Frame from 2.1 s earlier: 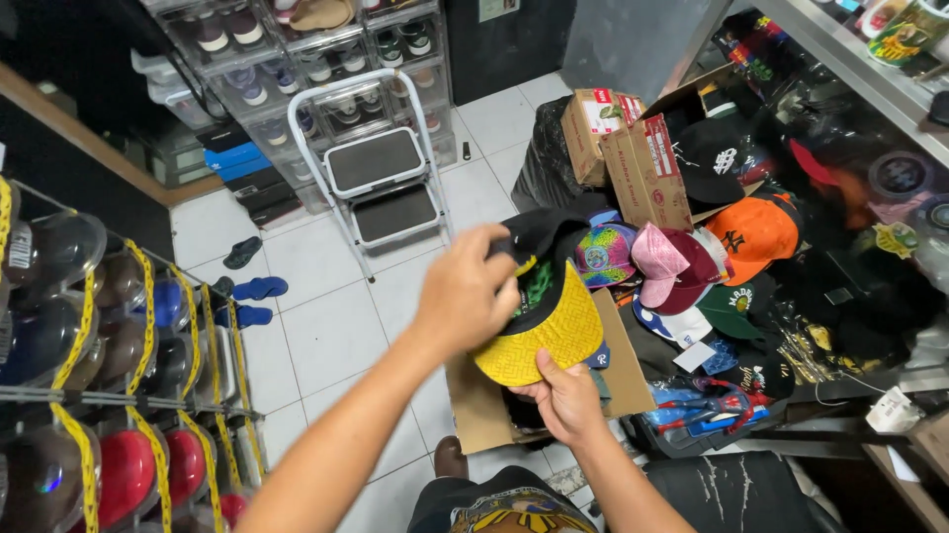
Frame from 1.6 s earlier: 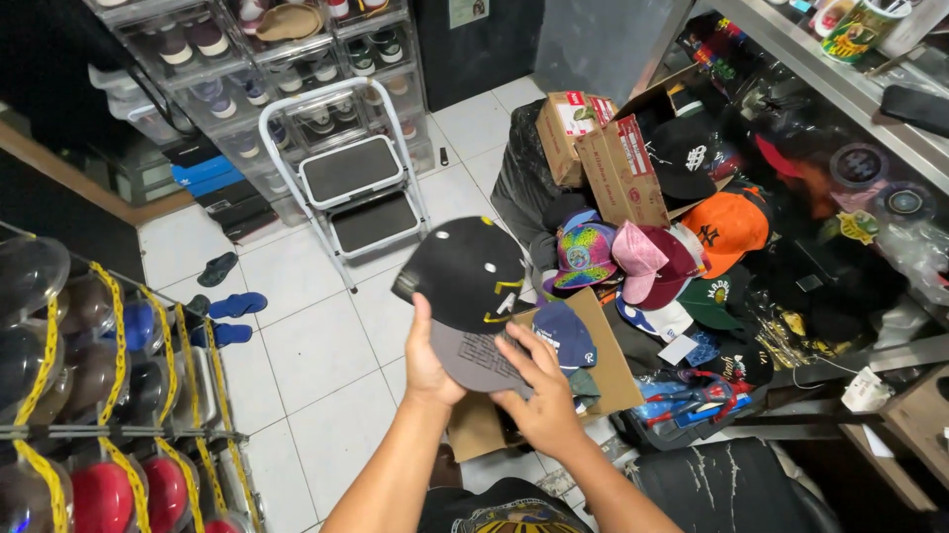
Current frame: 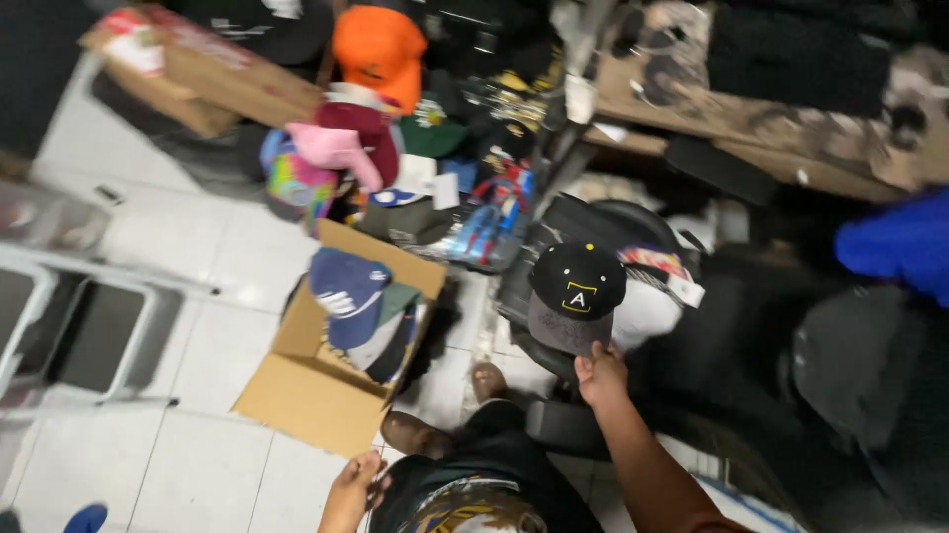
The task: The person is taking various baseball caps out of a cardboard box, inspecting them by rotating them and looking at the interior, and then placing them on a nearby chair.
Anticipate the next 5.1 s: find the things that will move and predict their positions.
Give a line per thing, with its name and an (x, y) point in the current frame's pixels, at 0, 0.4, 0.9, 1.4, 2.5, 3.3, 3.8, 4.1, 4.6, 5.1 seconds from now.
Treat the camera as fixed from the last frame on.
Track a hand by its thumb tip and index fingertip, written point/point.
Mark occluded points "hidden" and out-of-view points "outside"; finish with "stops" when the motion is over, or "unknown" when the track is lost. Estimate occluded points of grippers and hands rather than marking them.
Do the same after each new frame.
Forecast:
black cap with A logo and yellow underbrim: (575, 296) (631, 321) (627, 324) (634, 318) stops
navy Mr. Beef cap: (348, 293) (348, 293) (348, 293) (336, 289) (77, 370) outside outside (2, 497) outside outside
left hand: (372, 456)/(377, 459) (397, 495)/(387, 478) (402, 479)/(395, 470) (328, 348)/(331, 350) (155, 411)/(144, 404) (119, 443)/(87, 432) (125, 468)/(78, 422) (120, 452)/(74, 452) outside outside
right hand: (594, 350)/(605, 340) (629, 374)/(638, 368) (648, 321)/(636, 325) (544, 381)/(550, 361) (229, 343)/(227, 302) (171, 352)/(164, 304) (190, 437)/(97, 438) (176, 397)/(184, 393) (230, 382)/(204, 405) (221, 397)/(194, 415)

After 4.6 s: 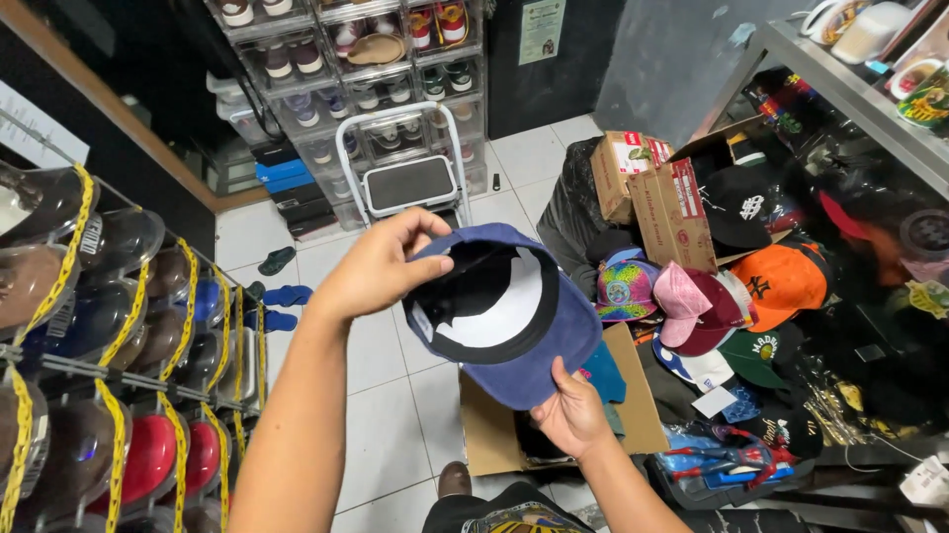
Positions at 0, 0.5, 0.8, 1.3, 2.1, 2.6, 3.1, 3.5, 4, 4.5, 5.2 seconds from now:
navy Mr. Beef cap: (501, 311) (493, 314) (515, 305) (479, 305) (490, 313) (648, 398) outside outside outside outside hidden
teal cap with pink lettering: (605, 375) (605, 375) (605, 375) (605, 375) (605, 375) (605, 375) (605, 375) (605, 375) (605, 375) (598, 368) (577, 292)
left hand: (451, 265)/(452, 249) (449, 257)/(451, 234) (492, 314)/(495, 307) (421, 307)/(471, 290) (443, 323)/(466, 307) (520, 387)/(533, 389) (473, 494)/(475, 479) (452, 500)/(456, 479) (527, 407)/(522, 411) (550, 389)/(542, 391) (546, 349)/(553, 330)
right hand: (555, 360)/(527, 352) (547, 362)/(521, 351) (536, 355)/(546, 379) (527, 374)/(542, 332) (541, 370)/(532, 349) (659, 471)/(658, 466) outside outside outside outside (587, 357)/(604, 334)

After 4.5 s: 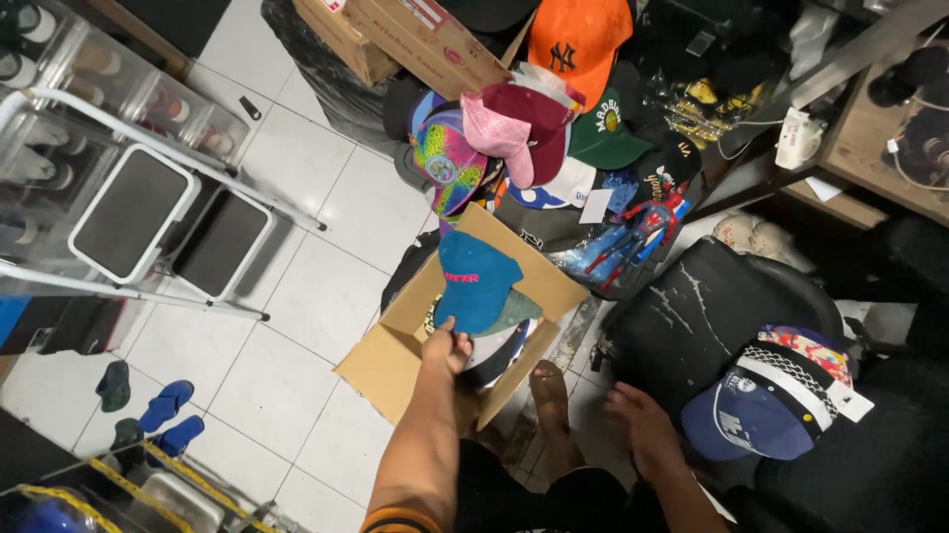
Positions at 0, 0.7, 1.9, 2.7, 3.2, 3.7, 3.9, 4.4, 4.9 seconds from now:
teal cap with pink lettering: (474, 281) (335, 342) (299, 418) outside (254, 517) outside outside (262, 483) (292, 423)
left hand: (455, 317)/(449, 324) (374, 401)/(371, 358) (298, 490)/(304, 417) (307, 530)/(259, 454) (185, 531)/outside outside/(210, 474) (157, 528)/(186, 457) (127, 500)/(195, 427) (223, 413)/(225, 382)
right hand: (616, 397)/(616, 385) (427, 362)/(433, 300) (427, 263)/(365, 251) outside/(323, 429) (391, 428)/(376, 347) (366, 507)/(333, 424) (384, 465)/(347, 419) (386, 306)/(363, 328) (352, 314)/(344, 317)

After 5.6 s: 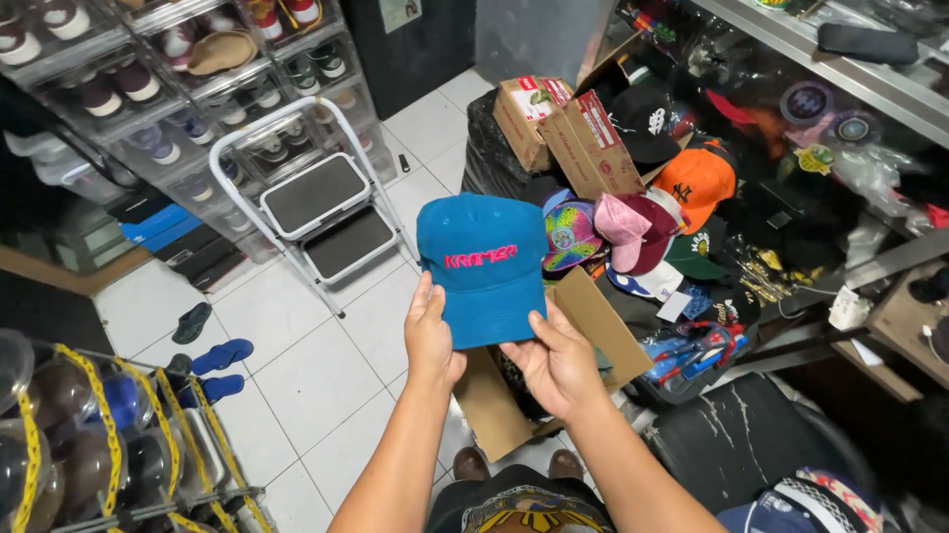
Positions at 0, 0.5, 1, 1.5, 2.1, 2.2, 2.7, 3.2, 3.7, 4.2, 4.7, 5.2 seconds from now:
teal cap with pink lettering: (483, 266) (622, 303) outside outside (784, 525) (783, 524) (796, 525) (783, 530) (781, 526) (781, 530) (780, 520) (780, 520)
faded green cap with eagle emblem: (599, 363) (599, 363) (599, 363) (599, 363) (599, 363) (599, 363) (599, 363) (599, 363) (599, 363) (599, 363) (579, 339) (585, 296)
left hand: (437, 290)/(425, 274) (539, 344)/(521, 319) (518, 479)/(521, 454) (506, 464)/(504, 449) (475, 466)/(484, 460) (479, 474)/(486, 466) (491, 468)/(500, 459) (480, 475)/(487, 469) (483, 477)/(490, 469) (505, 440)/(507, 444) (538, 352)/(523, 356) (544, 323)/(543, 305)
right hand: (532, 311)/(526, 285) (645, 371)/(649, 352) outside outside outside outside outside outside outside outside (638, 483)/(642, 471) (632, 433)/(634, 419)

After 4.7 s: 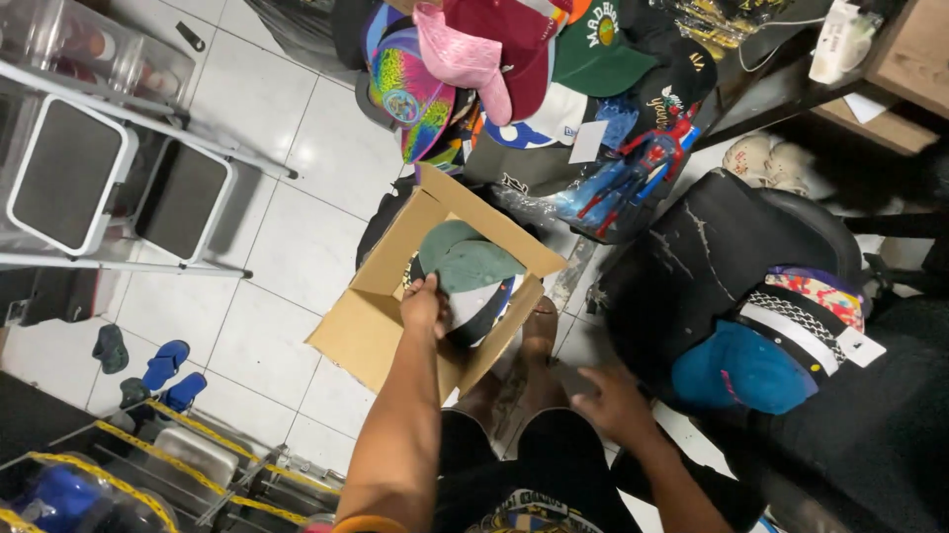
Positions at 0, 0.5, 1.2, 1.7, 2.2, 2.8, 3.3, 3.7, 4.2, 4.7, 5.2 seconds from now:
faded green cap with eagle emblem: (466, 258) (424, 248) (274, 367) (157, 387) (140, 377) (136, 393) (63, 445) (58, 475) (169, 464) (115, 524) outside
left hand: (434, 277)/(424, 282) (399, 282)/(387, 258) (168, 418)/(189, 360) (24, 459)/(94, 394) (64, 402)/(113, 361) (39, 430)/(98, 372) outside outside/(53, 476) outside outside outside/(87, 494)
right hand: (577, 396)/(583, 370) (546, 374)/(550, 346) (371, 346)/(370, 322) (278, 430)/(262, 394) (228, 452)/(201, 414) (228, 461)/(203, 414) (218, 486)/(236, 378) outside/(141, 530) (281, 477)/(268, 439) (257, 501)/(244, 459) outside

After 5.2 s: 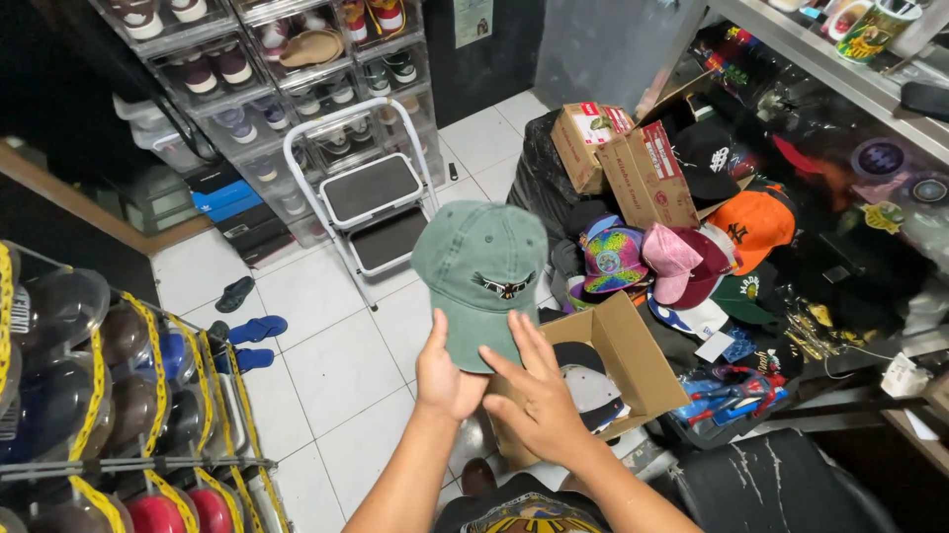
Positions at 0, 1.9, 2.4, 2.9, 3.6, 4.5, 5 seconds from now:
faded green cap with eagle emblem: (480, 278) outside outside outside outside outside outside
right hand: (495, 385)/(493, 342) outside outside outside outside outside outside

